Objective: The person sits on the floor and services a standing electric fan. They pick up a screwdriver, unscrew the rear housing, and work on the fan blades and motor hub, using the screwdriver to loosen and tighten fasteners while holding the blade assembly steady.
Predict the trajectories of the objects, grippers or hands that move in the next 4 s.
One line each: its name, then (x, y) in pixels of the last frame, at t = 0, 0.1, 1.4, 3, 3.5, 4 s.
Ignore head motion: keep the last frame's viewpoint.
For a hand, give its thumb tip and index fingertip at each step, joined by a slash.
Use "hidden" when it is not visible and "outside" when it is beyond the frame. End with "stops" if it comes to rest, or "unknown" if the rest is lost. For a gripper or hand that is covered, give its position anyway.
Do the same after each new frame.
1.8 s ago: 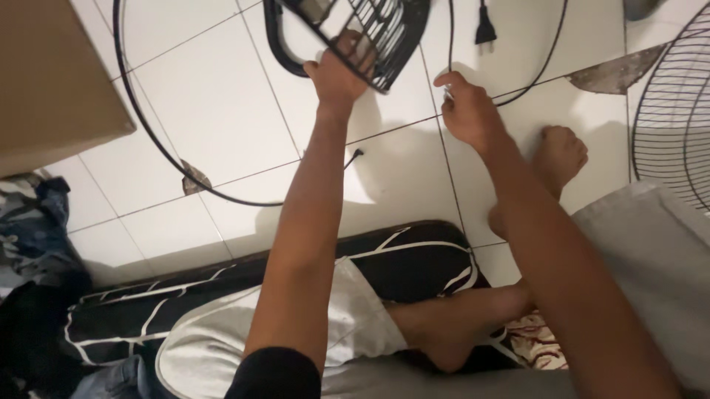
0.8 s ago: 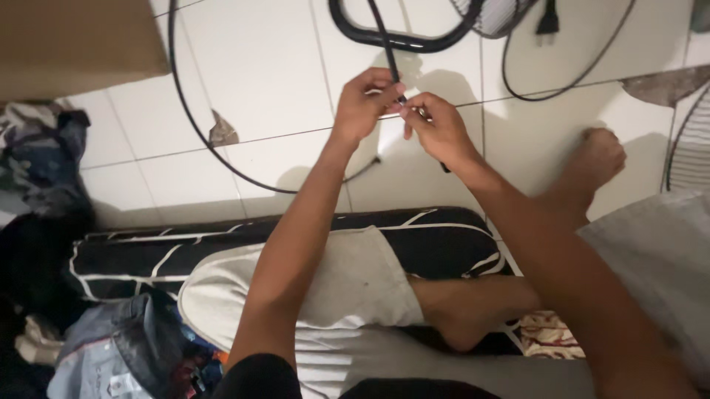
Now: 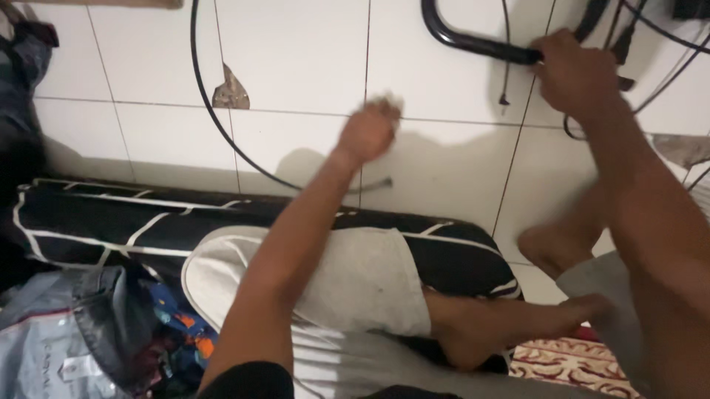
black electric fan: (566, 28) (585, 22) hidden outside stops
black screwdriver: (619, 82) (640, 82) hidden hidden hidden hidden
left hand: (388, 127)/(394, 119) (404, 141)/(409, 130) (403, 112)/(406, 46) unknown
right hand: (533, 68)/(534, 51) (549, 66)/(552, 49) unknown

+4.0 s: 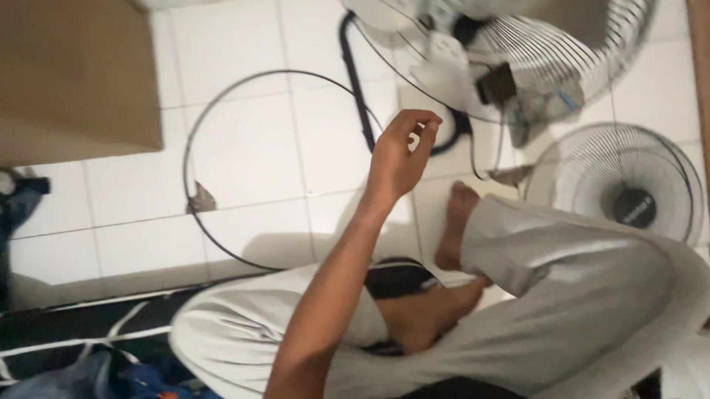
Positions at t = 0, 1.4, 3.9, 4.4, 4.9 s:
black electric fan: (477, 50) (465, 64) (446, 69) (456, 60) (439, 64)
left hand: (430, 124)/(430, 116) (400, 167)/(396, 147) (467, 12)/outside (494, 29)/(497, 9) outside
right hand: (571, 17)/outside (658, 66)/(651, 60) unknown

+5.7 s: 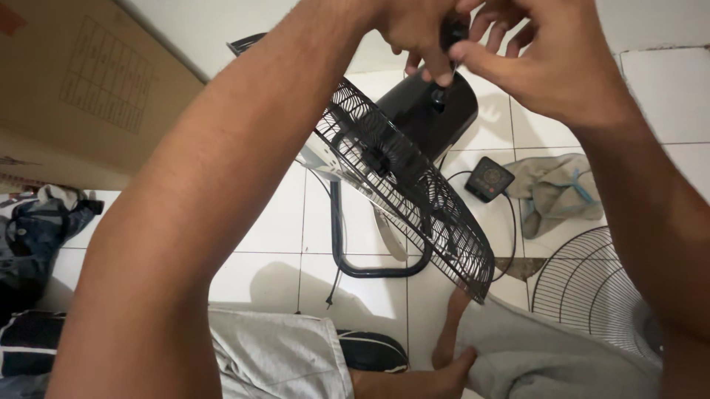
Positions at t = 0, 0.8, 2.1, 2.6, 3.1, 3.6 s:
black electric fan: (394, 155) (393, 154) (394, 157) (384, 152) (379, 159) (376, 156)
black screwdriver: (451, 39) (461, 59) (443, 70) (453, 84) (454, 84) (461, 95)
left hand: (440, 85)/(447, 65) (435, 95)/(424, 77) (428, 98)/(444, 91) (433, 110)/(447, 103) (434, 128)/(435, 96) (431, 126)/(420, 107)
right hand: (458, 50)/(468, 22) (459, 65)/(457, 47) (480, 73)/(457, 20) (461, 130)/(464, 88) (450, 101)/(467, 73) (468, 104)/(457, 72)

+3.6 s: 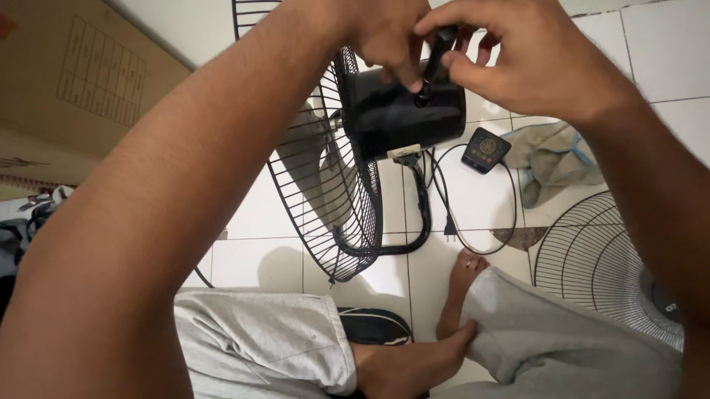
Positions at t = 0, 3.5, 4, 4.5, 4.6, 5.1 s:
black electric fan: (361, 127) (346, 135) (347, 130) stops
black screwdriver: (437, 55) hidden (428, 76) (437, 68) (438, 64) (437, 61)
left hand: (413, 92)/(402, 74) (425, 98)/(420, 81) stops

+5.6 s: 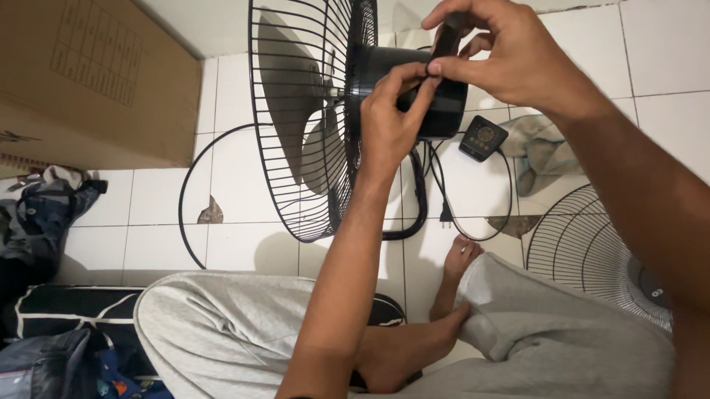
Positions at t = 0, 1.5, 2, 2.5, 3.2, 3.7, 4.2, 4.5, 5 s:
left hand: (433, 81)/(422, 64) (434, 80)/(425, 66) (437, 88)/(428, 60) (435, 88)/(420, 52) (451, 93)/(421, 56) (441, 86)/(429, 66) (427, 82)/(428, 66) (431, 82)/(428, 67) (433, 87)/(423, 71)
right hand: (436, 66)/(430, 24) (439, 65)/(429, 24) (436, 62)/(432, 36) (439, 58)/(433, 29) (438, 56)/(432, 24) (446, 60)/(432, 25) (449, 60)/(437, 22) (445, 64)/(433, 25) (440, 73)/(430, 43)

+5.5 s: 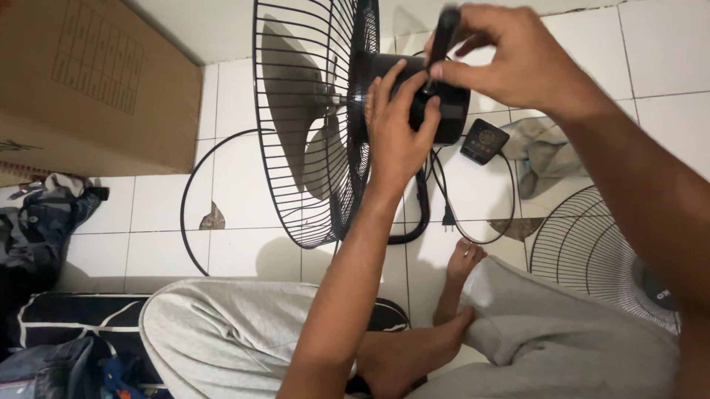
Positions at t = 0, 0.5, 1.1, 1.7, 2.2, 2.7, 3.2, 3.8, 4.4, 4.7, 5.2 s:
black electric fan: (352, 109) (353, 109) (352, 109) (353, 109) (354, 109) (354, 108) (354, 108) (353, 108) (354, 110) (354, 108) (368, 112)
black screwdriver: (442, 42) (443, 53) (456, 27) (446, 33) (442, 32) (445, 35) (454, 29) (456, 42) (460, 35) (463, 24) (471, 84)
left hand: (434, 102)/(424, 72) (434, 98)/(422, 73) (432, 97)/(422, 78) (433, 95)/(422, 76) (433, 96)/(422, 78) (433, 97)/(423, 79) (434, 97)/(423, 79) (433, 97)/(422, 78) (453, 102)/(417, 57) (473, 112)/(410, 40) (417, 266)/(421, 249)
right hand: (440, 71)/(436, 47) (443, 70)/(433, 45) (456, 40)/(453, 18) (440, 60)/(440, 32) (440, 60)/(450, 18) (438, 59)/(450, 1) (443, 60)/(456, 18) (443, 65)/(444, 29) (438, 64)/(438, 29) (458, 42)/(460, 18) (464, 99)/(464, 82)

